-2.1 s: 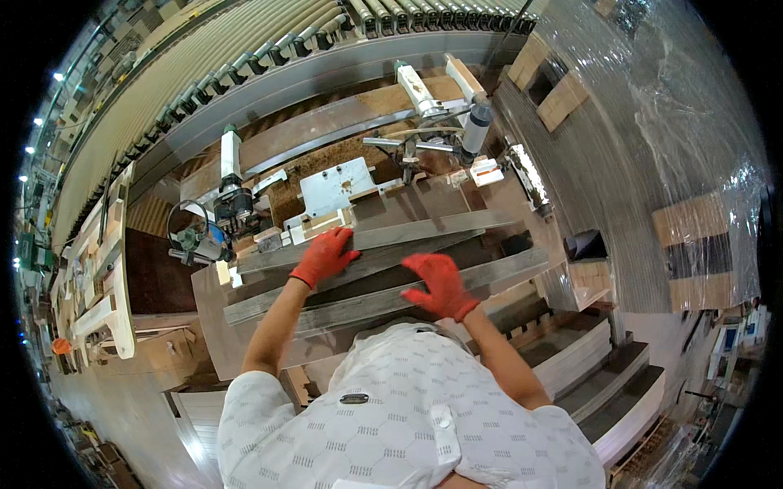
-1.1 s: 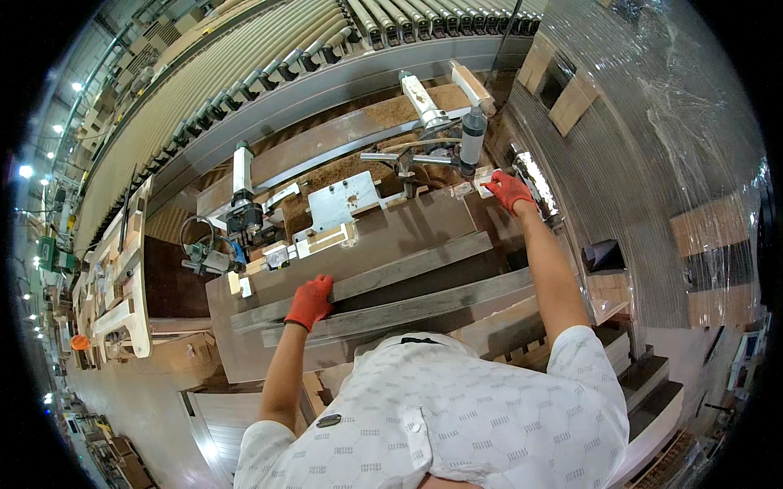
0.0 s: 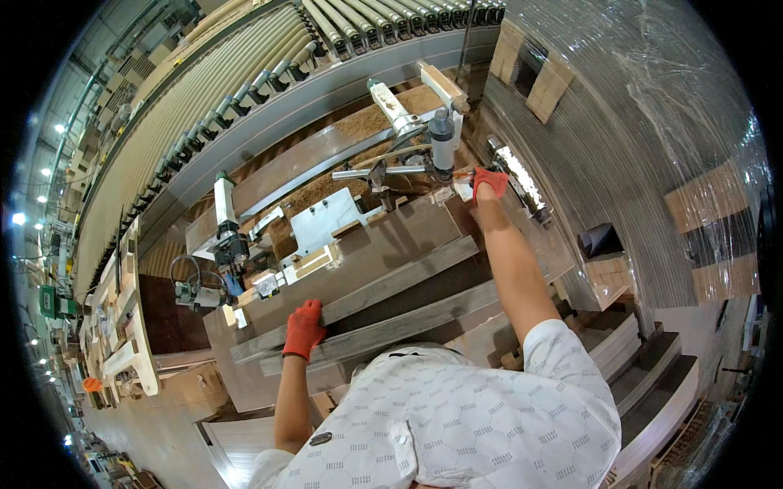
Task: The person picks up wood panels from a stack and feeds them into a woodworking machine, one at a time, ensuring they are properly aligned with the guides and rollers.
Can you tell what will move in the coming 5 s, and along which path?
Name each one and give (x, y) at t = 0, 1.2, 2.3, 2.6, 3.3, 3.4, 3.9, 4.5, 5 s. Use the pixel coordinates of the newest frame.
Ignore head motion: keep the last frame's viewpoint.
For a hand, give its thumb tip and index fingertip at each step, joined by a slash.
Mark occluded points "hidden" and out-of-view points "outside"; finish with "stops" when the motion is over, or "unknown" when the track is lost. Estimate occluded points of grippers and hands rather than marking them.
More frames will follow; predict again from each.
left hand: (323, 327)/(318, 310) (322, 328)/(318, 310) (324, 333)/(317, 315) (323, 331)/(317, 314) (322, 333)/(317, 315) (322, 332)/(317, 315) (321, 330)/(317, 313) (334, 329)/(322, 304) (386, 349)/(376, 324)
right hand: (479, 164)/(485, 165) (459, 177)/(459, 166) (464, 176)/(461, 168) (464, 175)/(462, 166) (464, 175)/(462, 168) (464, 174)/(462, 168) (464, 174)/(460, 166) (467, 173)/(464, 154) (513, 252)/(516, 245)

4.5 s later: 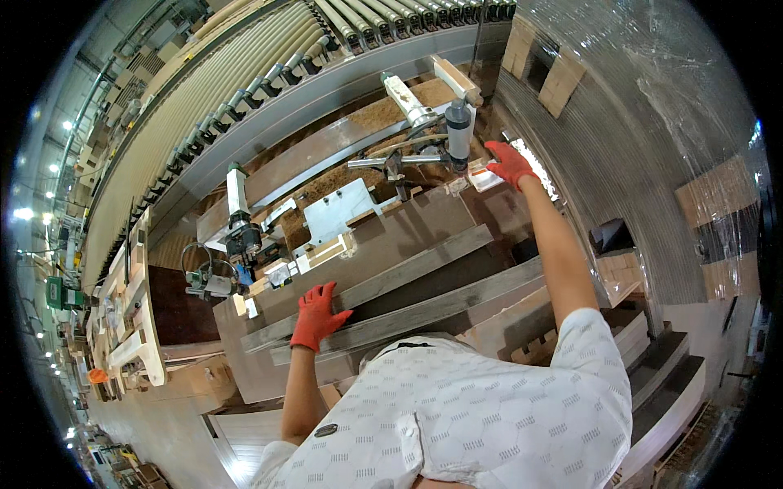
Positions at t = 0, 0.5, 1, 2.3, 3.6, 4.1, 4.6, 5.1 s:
long grey wood panel: (414, 315) (413, 317) (368, 258) (357, 233) (354, 247) (334, 263) (336, 257) (337, 249)
left hand: (348, 316)/(337, 290) (400, 338)/(391, 311) (348, 283)/(338, 262) (355, 244)/(341, 235) (360, 257)/(347, 241) (366, 254)/(355, 243) (371, 247)/(357, 235) (371, 245)/(359, 234)
right hand: (489, 164)/(486, 145) (534, 245)/(538, 239) (498, 297)/(501, 288) (402, 291)/(385, 269) (406, 316)/(384, 289) (413, 305)/(390, 284) (409, 294)/(389, 276) (411, 287)/(392, 270)

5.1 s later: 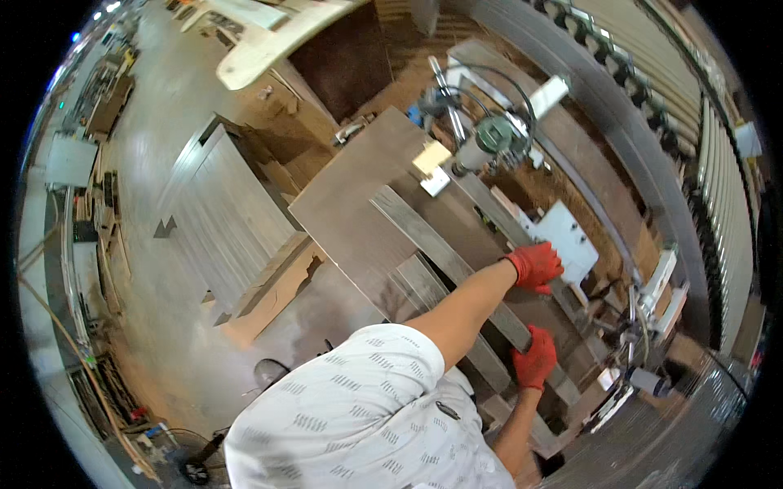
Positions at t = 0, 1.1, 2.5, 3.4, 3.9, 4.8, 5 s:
long grey wood panel: (526, 248) (543, 251) (512, 299) (490, 286) (487, 281) (492, 297) (493, 294)
left hand: (545, 294)/(550, 273) (548, 285)/(556, 264) (535, 334)/(545, 315) (494, 287)/(498, 258) (399, 204)/(390, 189) (365, 164)/(376, 159) (377, 161)/(390, 157)
right hand: (518, 349)/(531, 329) (517, 382)/(543, 378) (547, 357)/(571, 341) (544, 359)/(566, 347) (580, 378)/(592, 378) (573, 376)/(576, 368) (575, 385)/(584, 375)

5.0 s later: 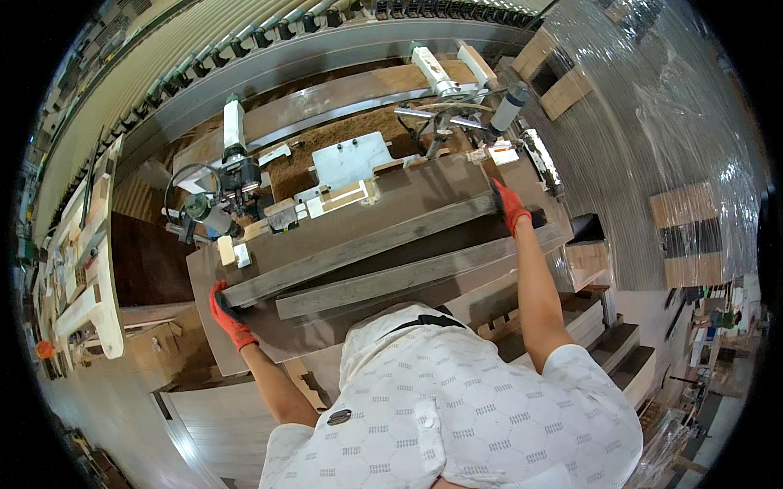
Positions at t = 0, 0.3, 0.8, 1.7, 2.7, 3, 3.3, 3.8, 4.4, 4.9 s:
long grey wood panel: (362, 247) (347, 249) stops
long grey wood panel: (412, 275) (412, 275) (412, 275) (412, 275) (366, 231) (357, 200) (356, 194) (364, 190) (359, 187) (355, 189)
left hand: (213, 296)/(217, 283) (202, 299)/(206, 288) (197, 301)/(202, 293) (188, 314)/(185, 304) (361, 253)/(358, 228) (335, 225)/(331, 204) (344, 210)/(335, 193) (361, 199)/(351, 186) (394, 191)/(374, 174) (386, 190)/(368, 175)
right hand: (503, 190)/(497, 177) (489, 179)/(476, 178) (490, 176)/(480, 184) (514, 181)/(506, 177) (508, 255)/(516, 257) (508, 255)/(517, 257) (508, 256)/(517, 257) (510, 259)/(519, 261) (461, 251)/(471, 227) (454, 266)/(461, 242)

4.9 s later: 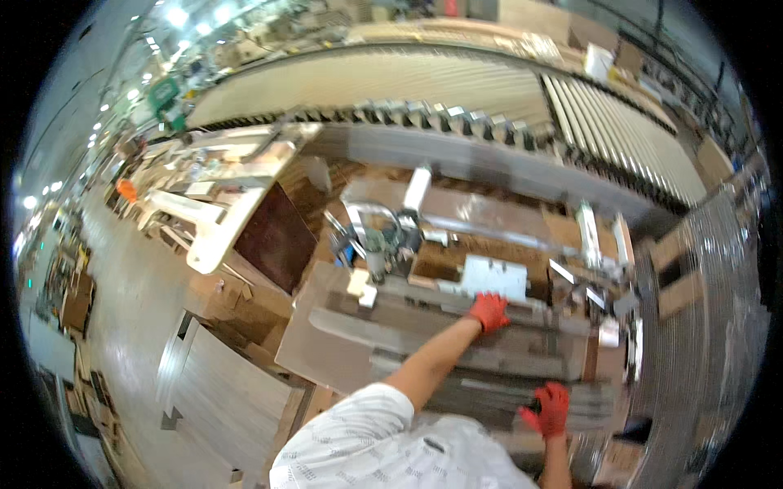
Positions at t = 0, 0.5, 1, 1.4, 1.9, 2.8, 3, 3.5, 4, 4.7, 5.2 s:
long grey wood panel: (483, 308) (482, 306) (481, 304) (483, 308) (488, 308) (492, 346) (470, 355) (486, 351) stops
long grey wood panel: (477, 389) (477, 389) (477, 389) (477, 389) (477, 389) (477, 389) (477, 389) (479, 406) (488, 314) (488, 308) (485, 308)
left hand: (508, 323)/(501, 303) (512, 324)/(505, 302) (512, 321)/(504, 300) (511, 323)/(503, 304) (494, 320)/(492, 305) (478, 358)/(485, 334) (447, 363)/(458, 340) (475, 404)/(491, 371) (482, 329)/(485, 308) (487, 318)/(487, 302) (493, 321)/(487, 303)
right hand: (521, 413)/(539, 397) (522, 415)/(534, 395) (518, 419)/(524, 391) (515, 428)/(513, 405) (507, 425)/(509, 402) (505, 427)/(508, 396) (503, 429)/(511, 397) (511, 423)/(520, 399) (526, 392)/(531, 387) (511, 410)/(520, 402) (513, 412)/(521, 403)

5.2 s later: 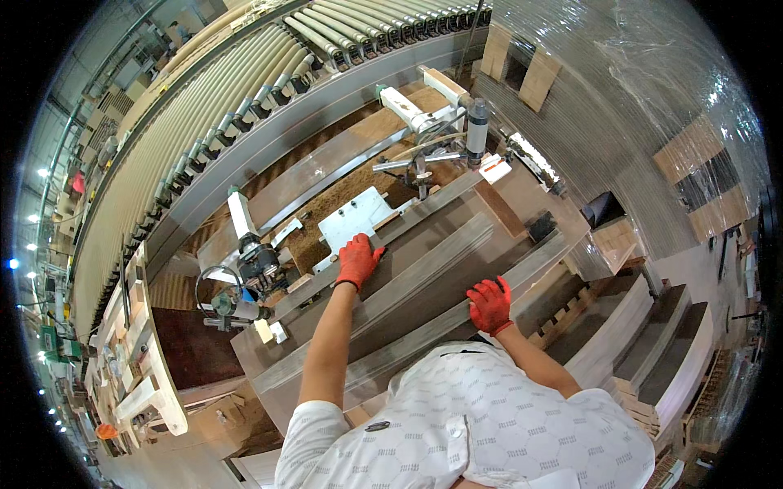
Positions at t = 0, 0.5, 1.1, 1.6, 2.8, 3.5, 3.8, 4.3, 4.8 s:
long grey wood panel: (373, 242) (374, 240) (370, 236) (369, 232) (375, 237) (378, 295) (381, 292) (373, 309) (334, 338)
left hand: (382, 251)/(364, 242) (381, 249)/(362, 241) (379, 243)/(360, 235) (377, 243)/(359, 233) (375, 252)/(366, 238) (368, 324)/(355, 299) (346, 345)/(331, 312) (335, 349)/(324, 330) (403, 343)/(382, 303)
right hand: (470, 305)/(468, 293) (468, 303)/(467, 290) (466, 298)/(464, 286) (464, 295)/(463, 283) (466, 303)/(465, 291) (465, 287)/(468, 262) (475, 248)/(450, 215) (476, 250)/(463, 229) (490, 312)/(480, 289)

